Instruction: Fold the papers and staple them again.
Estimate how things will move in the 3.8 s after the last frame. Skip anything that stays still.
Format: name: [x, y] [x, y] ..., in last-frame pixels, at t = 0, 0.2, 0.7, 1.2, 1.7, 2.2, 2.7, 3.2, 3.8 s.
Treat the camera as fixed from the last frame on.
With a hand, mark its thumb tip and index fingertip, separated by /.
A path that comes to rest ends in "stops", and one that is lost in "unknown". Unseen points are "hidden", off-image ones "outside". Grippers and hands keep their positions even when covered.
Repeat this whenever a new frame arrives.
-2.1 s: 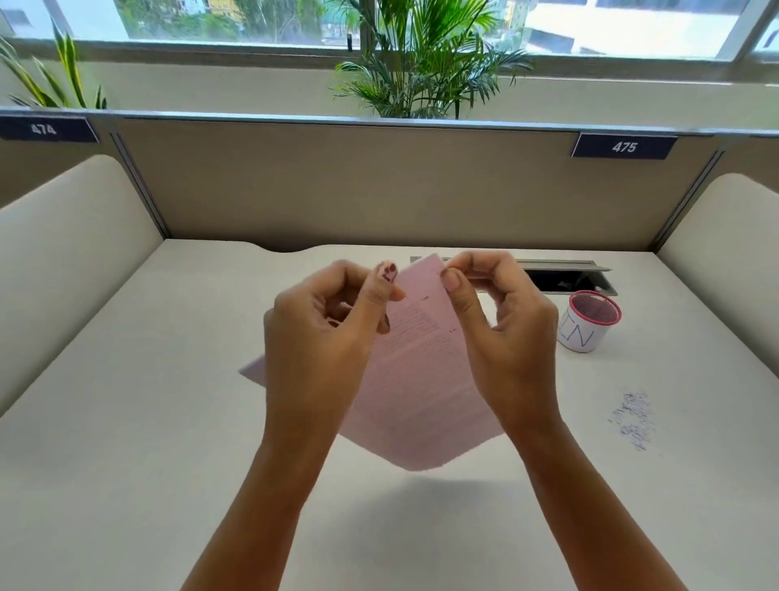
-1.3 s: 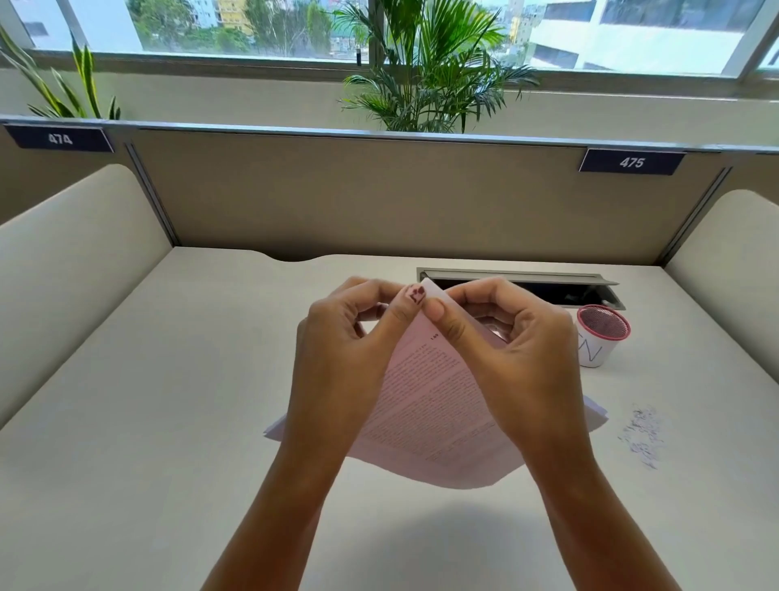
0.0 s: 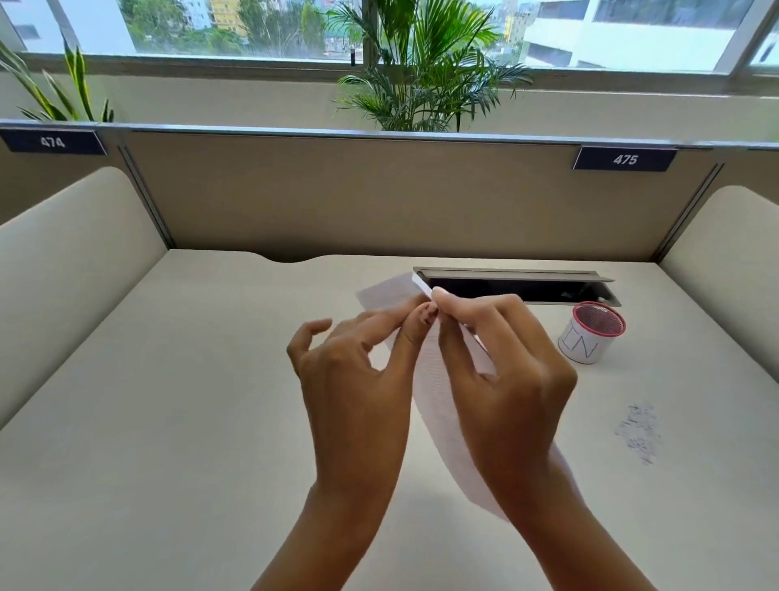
stack of printed papers: [438, 396] [420, 384] [418, 372] [410, 351] [435, 358] [416, 371] [408, 409] [393, 345] [367, 298]
left hand: [431, 313]/[424, 286] [414, 306]/[419, 282] [412, 309]/[411, 286] [338, 281]/[360, 275] [358, 331]/[339, 290] [332, 367]/[343, 369] [337, 404]/[342, 401] [332, 361]/[326, 353] [320, 322]/[310, 306]
right hand: [445, 309]/[452, 295] [425, 318]/[431, 293] [443, 300]/[437, 260] [475, 349]/[502, 309] [494, 374]/[503, 357] [464, 390]/[486, 381] [455, 432]/[463, 416] [443, 383]/[441, 385] [408, 316]/[407, 311]

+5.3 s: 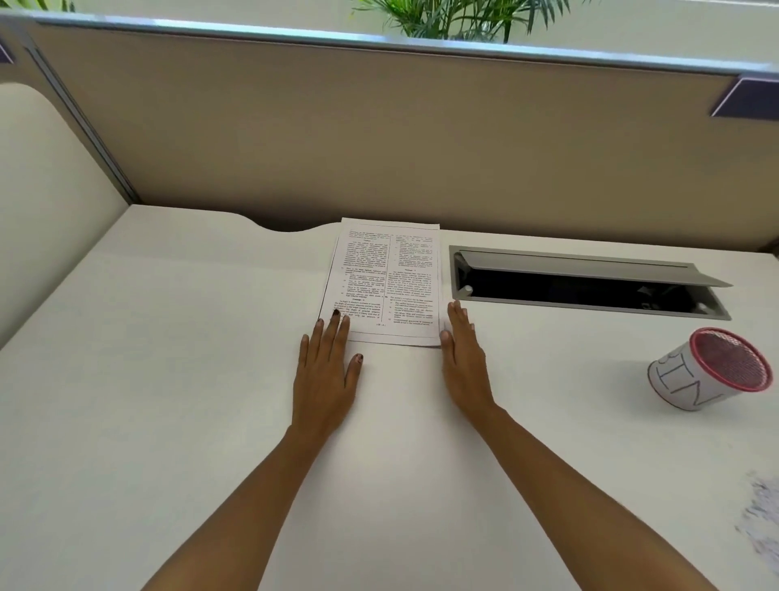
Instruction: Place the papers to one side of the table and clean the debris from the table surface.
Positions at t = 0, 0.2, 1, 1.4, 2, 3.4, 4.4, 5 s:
left hand: [354, 356]/[343, 320] [364, 400]/[346, 357] outside/[369, 534] stops
right hand: [445, 332]/[454, 304] [482, 383]/[476, 346] outside outside outside/[583, 586] outside outside [593, 549]/[588, 553]

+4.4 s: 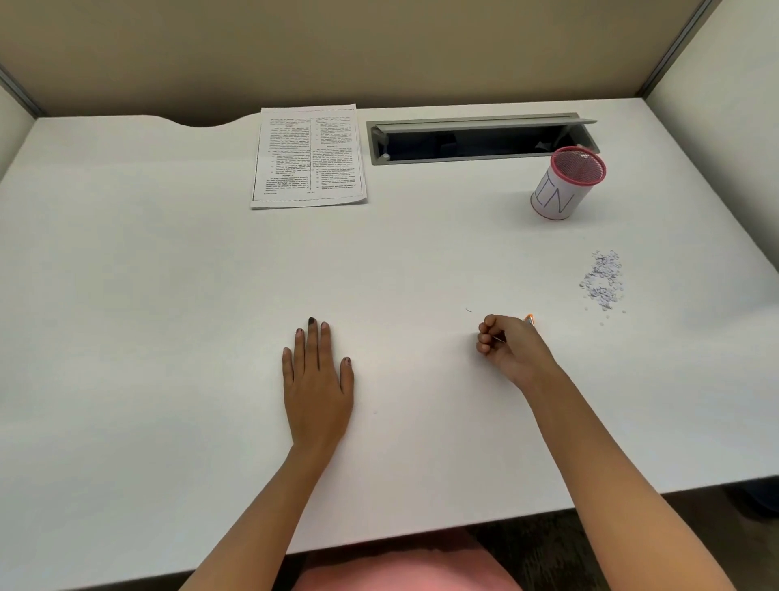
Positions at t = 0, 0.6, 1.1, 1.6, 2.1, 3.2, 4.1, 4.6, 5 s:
right hand: [492, 338]/[489, 327] [477, 308]/[475, 313] [480, 314]/[484, 310] [474, 307]/[473, 312] [479, 315]/[482, 312] [524, 256]/[525, 247] [619, 147]/[598, 141] [612, 143]/[593, 137] [624, 140]/[597, 133]

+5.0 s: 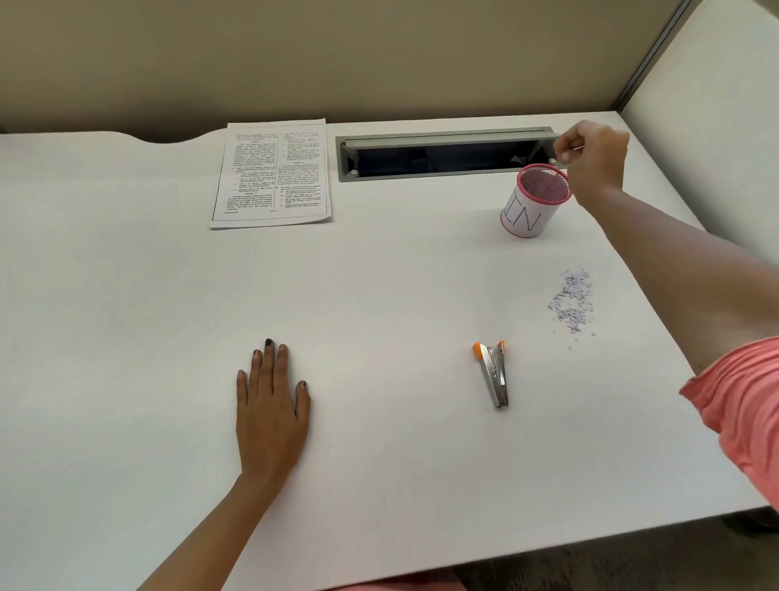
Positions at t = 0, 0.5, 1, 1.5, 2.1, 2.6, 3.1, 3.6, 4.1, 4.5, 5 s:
pile of small paper scraps: [573, 301] [573, 301] [573, 301] [573, 301] [573, 301] [573, 301] [576, 298] [572, 303] [567, 307] [564, 311] [562, 316]
left hand: [296, 387]/[278, 351] [297, 385]/[279, 349] [296, 384]/[278, 350] [295, 385]/[278, 351] [328, 372]/[316, 340] [386, 347]/[387, 318] [416, 325]/[423, 297] [411, 329]/[423, 296] [433, 321]/[422, 290] stops
right hand: [585, 160]/[559, 153] [570, 171]/[552, 162] [352, 409]/[351, 405] [336, 462]/[328, 429] [469, 296]/[472, 288] [585, 320]/[579, 316] [552, 328]/[601, 319] [550, 279]/[578, 256] [565, 346]/[555, 327] [579, 298]/[576, 286] [567, 171]/[567, 170]

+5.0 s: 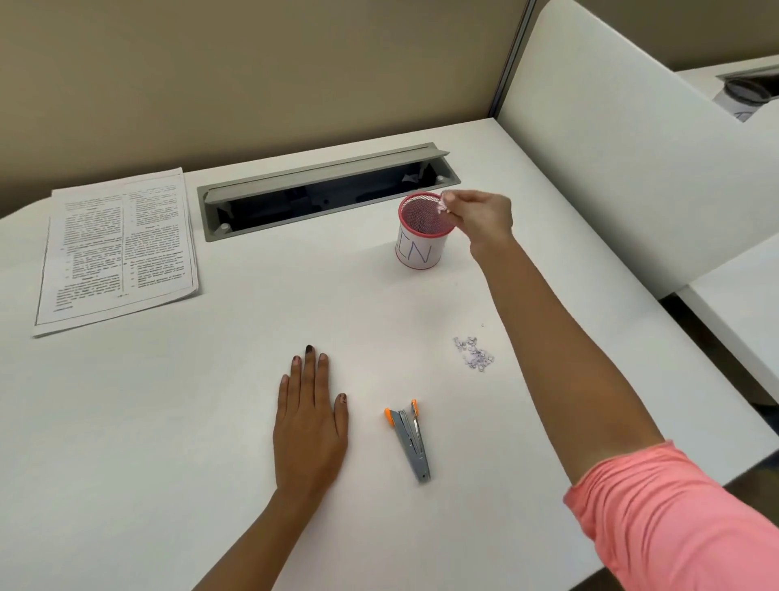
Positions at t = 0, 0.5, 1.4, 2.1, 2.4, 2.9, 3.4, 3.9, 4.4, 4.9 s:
right hand: [444, 201]/[444, 200] [446, 186]/[427, 182] [458, 297]/[444, 271] [466, 278]/[455, 252] [451, 292]/[445, 269] [478, 373]/[510, 350] [437, 341]/[427, 311] [465, 372]/[450, 365] [462, 290]/[462, 285] [442, 186]/[432, 189]

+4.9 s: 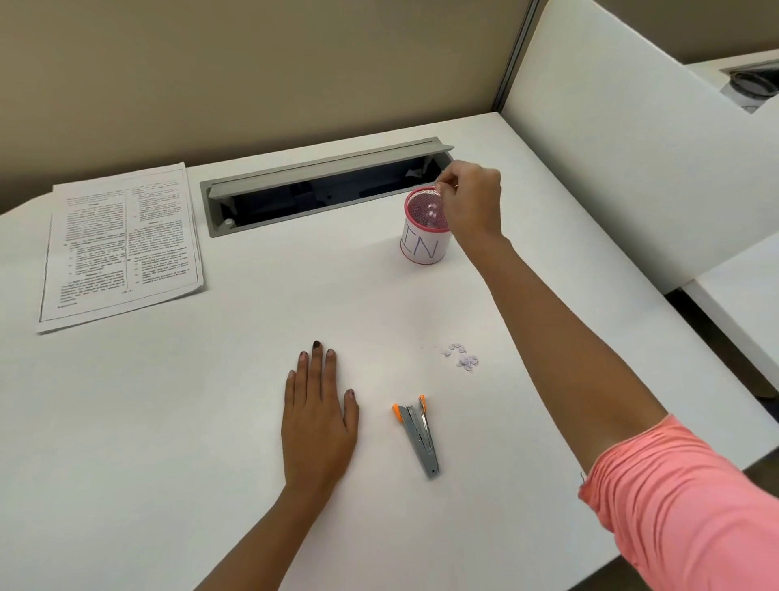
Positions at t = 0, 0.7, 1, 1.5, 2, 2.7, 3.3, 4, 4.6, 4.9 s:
right hand: [449, 181]/[440, 183] [466, 218]/[454, 207] [471, 311]/[454, 306] [479, 367]/[471, 353] [470, 409]/[455, 370] [475, 345]/[476, 340] [452, 192]/[444, 185] [448, 178]/[434, 174] [469, 306]/[449, 298] [479, 377]/[460, 367]

